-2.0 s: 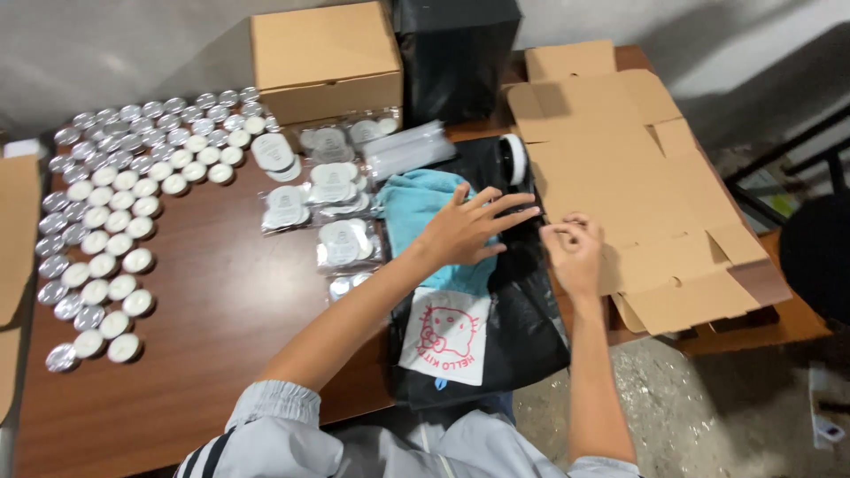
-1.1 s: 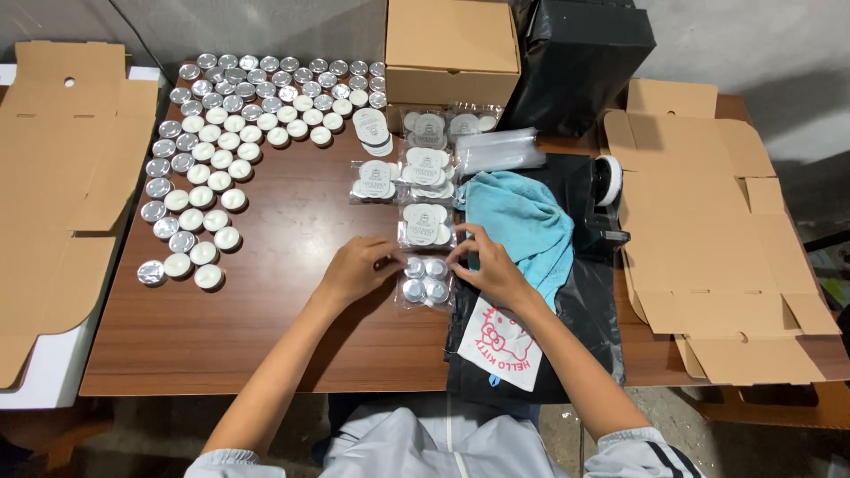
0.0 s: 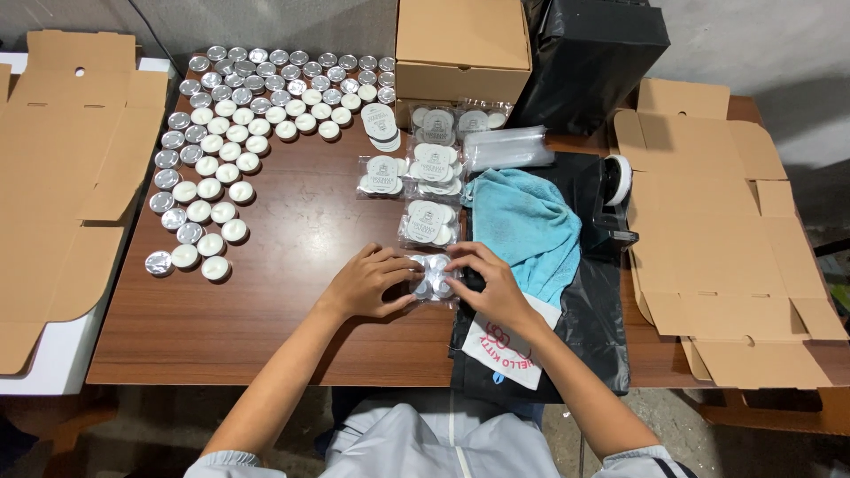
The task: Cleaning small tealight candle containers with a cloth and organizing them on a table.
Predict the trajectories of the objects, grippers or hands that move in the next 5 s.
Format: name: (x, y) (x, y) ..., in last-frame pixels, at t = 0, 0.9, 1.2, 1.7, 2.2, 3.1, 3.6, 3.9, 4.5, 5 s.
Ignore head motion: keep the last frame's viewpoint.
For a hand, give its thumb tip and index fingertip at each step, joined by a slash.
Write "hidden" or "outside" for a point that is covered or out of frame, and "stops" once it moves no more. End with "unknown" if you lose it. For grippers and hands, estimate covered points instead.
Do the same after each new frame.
clear packet of four tealights: (433, 278) (429, 279) (431, 278) (432, 279) (432, 282) (430, 284) (408, 280) (397, 287) (386, 267) (371, 163)
left hand: (418, 298)/(415, 279) (419, 298)/(429, 275) (420, 299)/(421, 281) (419, 298)/(425, 286) (414, 281)/(416, 272) (412, 284)/(397, 262) (390, 291)/(387, 275) (389, 328)/(382, 258) (381, 301)/(371, 240) (366, 192)/(362, 143)
right hand: (445, 283)/(445, 269) (444, 280)/(451, 259) (448, 281)/(450, 259) (474, 281)/(472, 253) (456, 276)/(455, 263) (448, 283)/(456, 260) (433, 293)/(434, 281) (419, 319)/(418, 279) (407, 291)/(404, 241) (389, 188)/(387, 143)

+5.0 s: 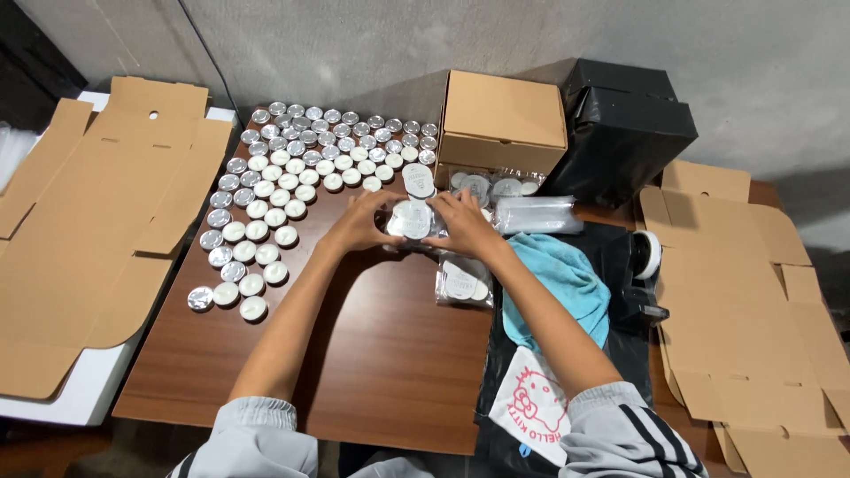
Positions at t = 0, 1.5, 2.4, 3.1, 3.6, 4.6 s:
empty clear plastic bag: hidden hidden (536, 211) (546, 211) (607, 195) (445, 331)
left hand: (403, 245)/(404, 199) (405, 224)/(411, 202) (407, 216)/(409, 200) (407, 215)/(408, 202) (388, 206)/(390, 199) (402, 243)/(411, 227)
right hand: (425, 243)/(427, 201) (434, 244)/(434, 217) (572, 204)/(576, 208) (586, 205)/(589, 203) (635, 208)/(635, 208) (472, 322)/(474, 313)

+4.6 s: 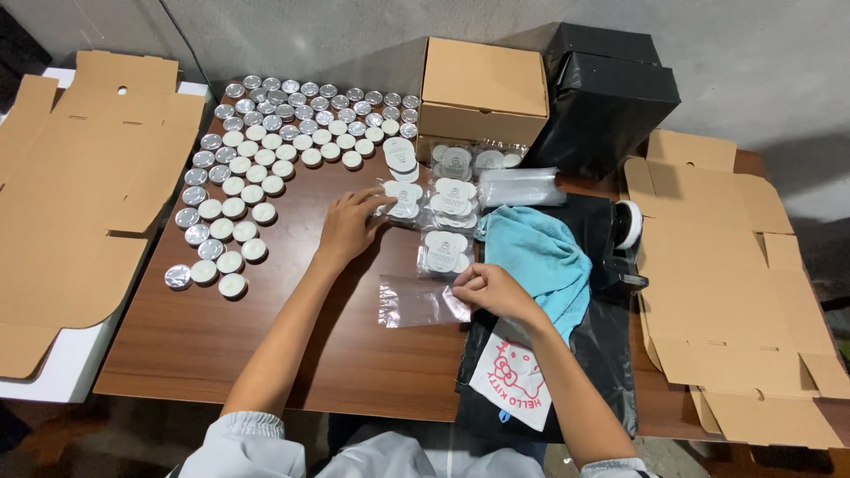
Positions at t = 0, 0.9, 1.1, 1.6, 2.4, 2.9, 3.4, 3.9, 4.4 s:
empty clear plastic bag: (424, 301) (403, 295) stops
white tealight candle: (263, 212) (267, 212) (296, 217) (337, 228) (523, 263) (517, 264) (521, 254) stops
left hand: (384, 218)/(393, 201) (304, 232)/(276, 214) (314, 235)/(300, 223) (342, 237)/(323, 213) (511, 294)/(511, 237) (509, 298)/(511, 236) stops
right hand: (454, 294)/(456, 286) (470, 281)/(487, 289) (475, 274)/(489, 285) (522, 266)/(531, 263) (519, 271)/(521, 253) (510, 272)/(514, 256) (516, 263)/(517, 247) (523, 266)/(523, 249) (523, 263)/(525, 245)

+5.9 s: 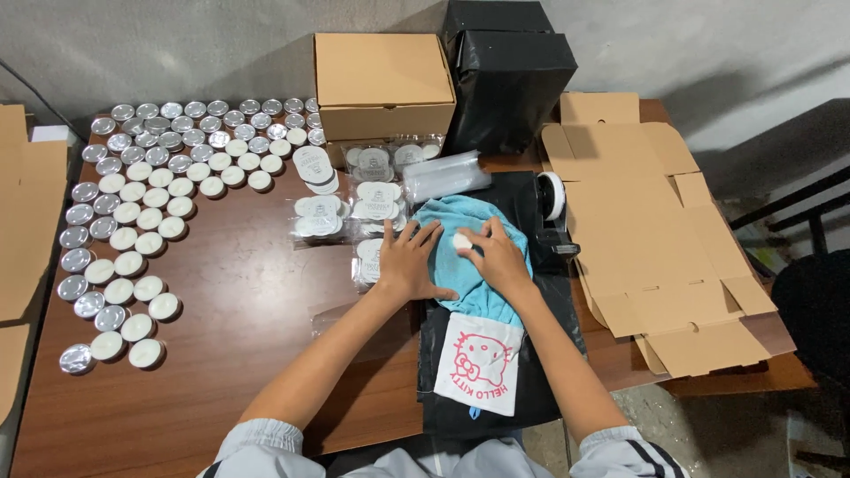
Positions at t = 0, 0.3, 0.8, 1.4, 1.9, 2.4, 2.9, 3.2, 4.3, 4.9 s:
white tealight candle: (462, 242) (459, 250) (452, 261) (458, 250) (457, 259) (459, 258) (463, 250) (463, 256) (466, 247) (460, 260)
right hand: (459, 252)/(457, 235) (462, 260)/(452, 243) (450, 272)/(447, 252) (454, 262)/(456, 241) (456, 267)/(457, 252) (452, 264)/(450, 253) (458, 257)/(456, 243) (458, 263)/(456, 252) (466, 263)/(468, 235) (460, 269)/(457, 244)

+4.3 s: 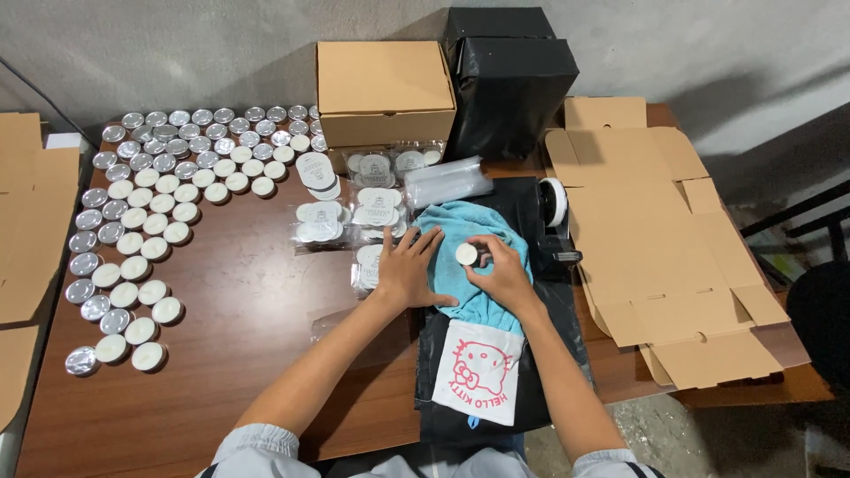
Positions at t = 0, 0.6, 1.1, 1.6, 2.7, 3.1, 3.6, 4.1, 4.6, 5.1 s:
white tealight candle: (466, 254) (460, 267) (461, 260) (459, 261) (457, 254) (458, 258) (463, 255) (451, 266) (464, 258) (459, 271)
right hand: (467, 269)/(469, 242) (460, 276)/(457, 250) (458, 272)/(457, 247) (459, 266)/(461, 257) (462, 260)/(465, 252) (460, 266)/(459, 246) (459, 266)/(461, 242) (447, 278)/(449, 257) (457, 271)/(461, 249) (454, 273)/(456, 262)

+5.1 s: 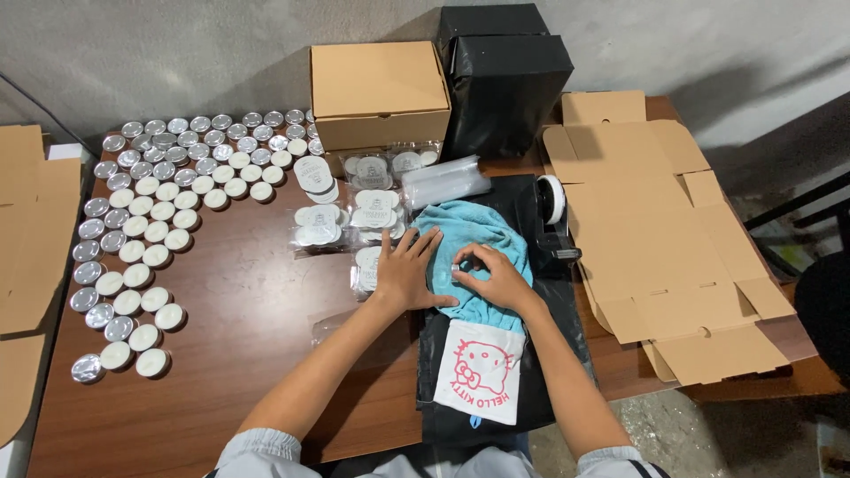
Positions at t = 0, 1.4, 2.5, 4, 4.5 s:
white tealight candle: (457, 271) (451, 261) (449, 265) (474, 253) (459, 268)
right hand: (452, 273)/(454, 262) (448, 272)/(447, 251) (454, 271)/(441, 248) (470, 264)/(472, 242) (457, 283)/(460, 258)

